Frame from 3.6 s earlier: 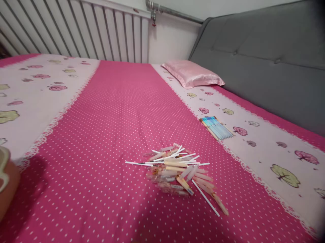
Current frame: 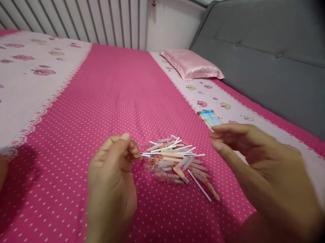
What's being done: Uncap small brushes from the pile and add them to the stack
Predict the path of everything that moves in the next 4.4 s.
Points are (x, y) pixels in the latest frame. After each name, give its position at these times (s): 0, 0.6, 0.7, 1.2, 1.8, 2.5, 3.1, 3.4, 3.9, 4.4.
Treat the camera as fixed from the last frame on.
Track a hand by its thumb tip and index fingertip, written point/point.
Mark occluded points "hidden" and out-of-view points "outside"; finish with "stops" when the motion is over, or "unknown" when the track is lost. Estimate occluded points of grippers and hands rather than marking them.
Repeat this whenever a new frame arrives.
peach tube with brown end: hidden hidden hidden hidden (176, 152) (172, 156) (180, 166) (191, 177) (193, 183) (193, 183)
left hand: (130, 135)/(130, 147) (181, 173)/(186, 180) (183, 173)/(186, 180) (183, 171)/(187, 176) (173, 146)/(174, 144) (166, 158)/(169, 160) (152, 168)/(157, 173) unknown
right hand: (211, 142)/(204, 133) (206, 168)/(201, 158) (206, 167)/(201, 158) (202, 164)/(199, 158) (205, 159)/(199, 154) (189, 156)/(185, 154) (187, 162)/(181, 167) (193, 173)/(189, 178) (180, 167)/(181, 167) (187, 156)/(182, 155)

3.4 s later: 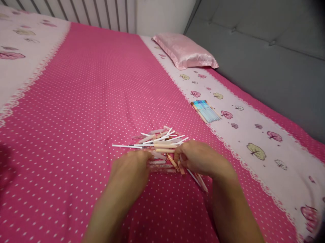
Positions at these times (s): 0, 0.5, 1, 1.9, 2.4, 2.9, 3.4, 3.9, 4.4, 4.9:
pale peach handle barrel: (165, 146) (165, 146) (165, 146) (166, 132) (125, 131) (130, 137) (152, 136) (152, 133) (154, 135) (163, 143)
thin white insert stick: hidden hidden hidden hidden hidden hidden hidden (166, 136) (161, 131) (190, 115)
right hand: (184, 163)/(180, 167) (172, 158)/(173, 158) (179, 147)/(174, 146) (171, 141)/(169, 140) (160, 146)/(154, 132) (163, 146)/(157, 136) (160, 146)/(155, 132) (174, 132)/(173, 114) (163, 140)/(156, 129) (188, 115)/(189, 115)

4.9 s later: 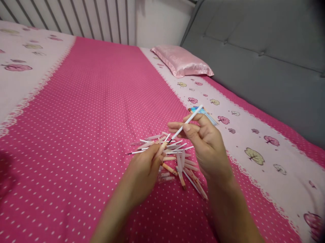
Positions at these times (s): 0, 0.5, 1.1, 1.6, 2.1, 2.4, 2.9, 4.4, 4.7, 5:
peach tube with brown end and barcode: (170, 169) (170, 169) (170, 169) (170, 169) (165, 167) (168, 157) (187, 123) (175, 130) stops
pale peach handle barrel: (161, 150) (161, 151) (160, 150) (153, 145) (148, 141) (147, 141) (158, 146) (162, 147) (162, 145) (166, 150)
thin white insert stick: (186, 123) (178, 127) (166, 138) (157, 132) (152, 127) (151, 127) (165, 138) hidden hidden hidden
left hand: (165, 151)/(170, 157) (166, 151)/(169, 157) (165, 152)/(172, 152) (158, 148)/(160, 144) (153, 144)/(154, 143) (153, 144)/(154, 143) (156, 151)/(160, 153) (165, 151)/(169, 154) (166, 150)/(173, 149) (169, 149)/(174, 162)
right hand: (184, 123)/(185, 123) (176, 127)/(177, 127) (175, 140)/(164, 124) (174, 154)/(170, 156) (169, 163)/(167, 168) (170, 159)/(166, 158) (186, 125)/(188, 116) (172, 129)/(176, 123) (170, 133)/(172, 124) (171, 136)/(164, 127)

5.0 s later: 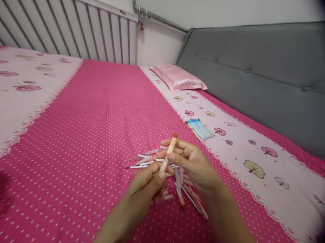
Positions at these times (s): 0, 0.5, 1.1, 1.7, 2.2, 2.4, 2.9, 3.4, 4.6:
peach tube with brown end and barcode: (172, 146) (173, 145) (171, 145) (173, 147) (175, 150) (174, 149) (167, 148) (150, 143) (155, 146)
pale peach handle barrel: (164, 167) (166, 167) (167, 167) (167, 168) (168, 172) (167, 172) (162, 167) (148, 161) (152, 164)
left hand: (167, 167)/(172, 180) (172, 170)/(172, 188) (171, 168)/(179, 176) (172, 170)/(180, 177) (175, 173)/(180, 187) (173, 171)/(178, 189) (166, 168)/(166, 175) (154, 162)/(155, 165) (157, 165)/(158, 167)
right hand: (167, 154)/(161, 145) (166, 159)/(166, 150) (171, 153)/(164, 137) (174, 153)/(168, 136) (170, 159)/(167, 140) (173, 159)/(164, 138) (161, 158)/(160, 148) (171, 149)/(167, 139) (168, 157)/(164, 157)

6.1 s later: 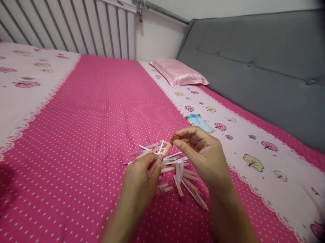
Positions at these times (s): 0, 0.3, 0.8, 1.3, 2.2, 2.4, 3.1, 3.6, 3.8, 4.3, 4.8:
peach tube with brown end and barcode: (167, 149) (166, 149) (162, 144) (139, 134) (179, 113) (191, 115) (193, 121) (191, 123) stops
pale peach handle barrel: (158, 161) (158, 161) (157, 159) (145, 152) (183, 130) (196, 129) stops
small brown cap: (175, 138) (174, 137) (166, 130) (134, 120) (174, 102) (187, 106) (190, 113) (187, 117) stops
left hand: (160, 164)/(162, 167) (161, 163)/(163, 167) (162, 161)/(161, 164) (158, 153)/(152, 151) (161, 154)/(156, 152) stops
right hand: (174, 141)/(176, 136) (176, 141)/(175, 135) (177, 139)/(179, 127) (154, 172)/(152, 168) (186, 136)/(185, 135) (198, 133)/(196, 132) (199, 135)/(198, 134) (199, 134)/(198, 133) (199, 134)/(198, 133) (197, 134)/(199, 133) (198, 136)/(198, 137)

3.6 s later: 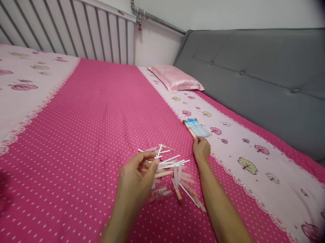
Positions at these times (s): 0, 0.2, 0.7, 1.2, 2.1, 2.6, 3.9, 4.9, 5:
peach tube with brown end: (177, 192) (177, 192) (177, 192) (177, 192) (177, 192) (177, 192) (177, 192) (175, 181) (175, 180)
left hand: (159, 159)/(156, 158) (158, 159)/(156, 158) (158, 159)/(155, 158) (160, 160)/(157, 158) (160, 159)/(156, 157) (159, 159)/(156, 157) (135, 161)/(133, 164) (199, 211)/(204, 207) (199, 202)/(202, 199)
right hand: (196, 138)/(195, 137) (196, 138)/(195, 137) (195, 138)/(196, 137) (196, 140)/(196, 141) (197, 139)/(197, 141) (196, 139)/(197, 141) (181, 154)/(184, 154) (179, 149)/(175, 149) (180, 150)/(176, 149)

